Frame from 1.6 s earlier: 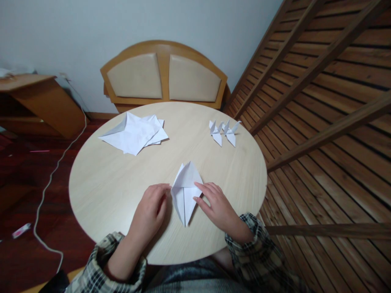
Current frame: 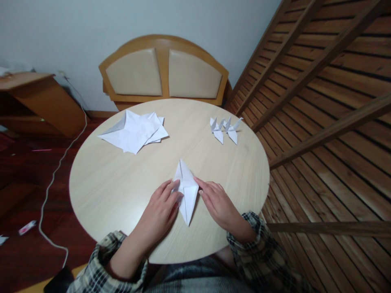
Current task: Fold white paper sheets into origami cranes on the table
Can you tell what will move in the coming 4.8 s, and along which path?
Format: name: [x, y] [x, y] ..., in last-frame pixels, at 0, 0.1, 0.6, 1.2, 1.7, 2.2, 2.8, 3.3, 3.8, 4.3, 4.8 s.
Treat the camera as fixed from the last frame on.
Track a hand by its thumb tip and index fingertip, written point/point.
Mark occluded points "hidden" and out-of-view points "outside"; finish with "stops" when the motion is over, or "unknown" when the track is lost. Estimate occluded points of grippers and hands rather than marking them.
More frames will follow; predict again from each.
left hand: [176, 203]/[182, 198] [177, 203]/[182, 198] [179, 203]/[182, 198] [178, 203]/[183, 198] [182, 206]/[183, 193] [187, 212]/[186, 196] [179, 207]/[188, 200] [174, 202]/[182, 200] [175, 203]/[183, 199] [175, 202]/[185, 194] [169, 199]/[181, 193]
right hand: [201, 193]/[193, 178] [203, 192]/[195, 175] [199, 195]/[189, 186] [194, 203]/[187, 189] [190, 209]/[183, 194] [194, 201]/[187, 197] [195, 201]/[189, 197] [192, 206]/[186, 196] [186, 216]/[184, 190] [190, 202]/[192, 182] [197, 192]/[200, 178]

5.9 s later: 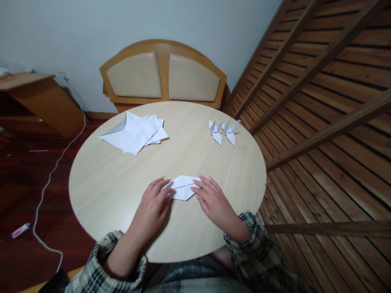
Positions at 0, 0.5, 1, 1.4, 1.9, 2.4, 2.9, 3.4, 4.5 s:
left hand: [170, 197]/[175, 194] [176, 202]/[183, 197] [176, 203]/[184, 195] [176, 203]/[184, 195] [175, 204]/[184, 191] [176, 204]/[187, 191] stops
right hand: [199, 195]/[189, 189] [201, 191]/[195, 187] [200, 191]/[197, 188] [200, 190]/[198, 190] [199, 189]/[199, 191] [199, 187]/[199, 189] [201, 191]/[194, 186] [190, 202]/[183, 191] [201, 191]/[196, 192]

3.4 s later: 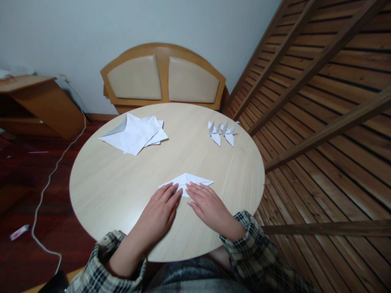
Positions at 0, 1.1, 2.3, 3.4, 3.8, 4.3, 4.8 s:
right hand: [189, 202]/[182, 191] [200, 191]/[195, 192] [196, 194]/[190, 186] [193, 196]/[191, 199] [194, 194]/[201, 208] [198, 193]/[200, 209] [195, 197]/[196, 210]

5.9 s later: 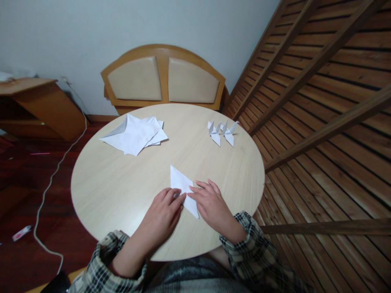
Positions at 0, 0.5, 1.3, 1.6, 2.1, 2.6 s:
left hand: [180, 207]/[187, 196] [177, 207]/[188, 196] [171, 205]/[183, 198] [173, 201]/[180, 201] [172, 202]/[184, 198] [175, 203]/[183, 200]

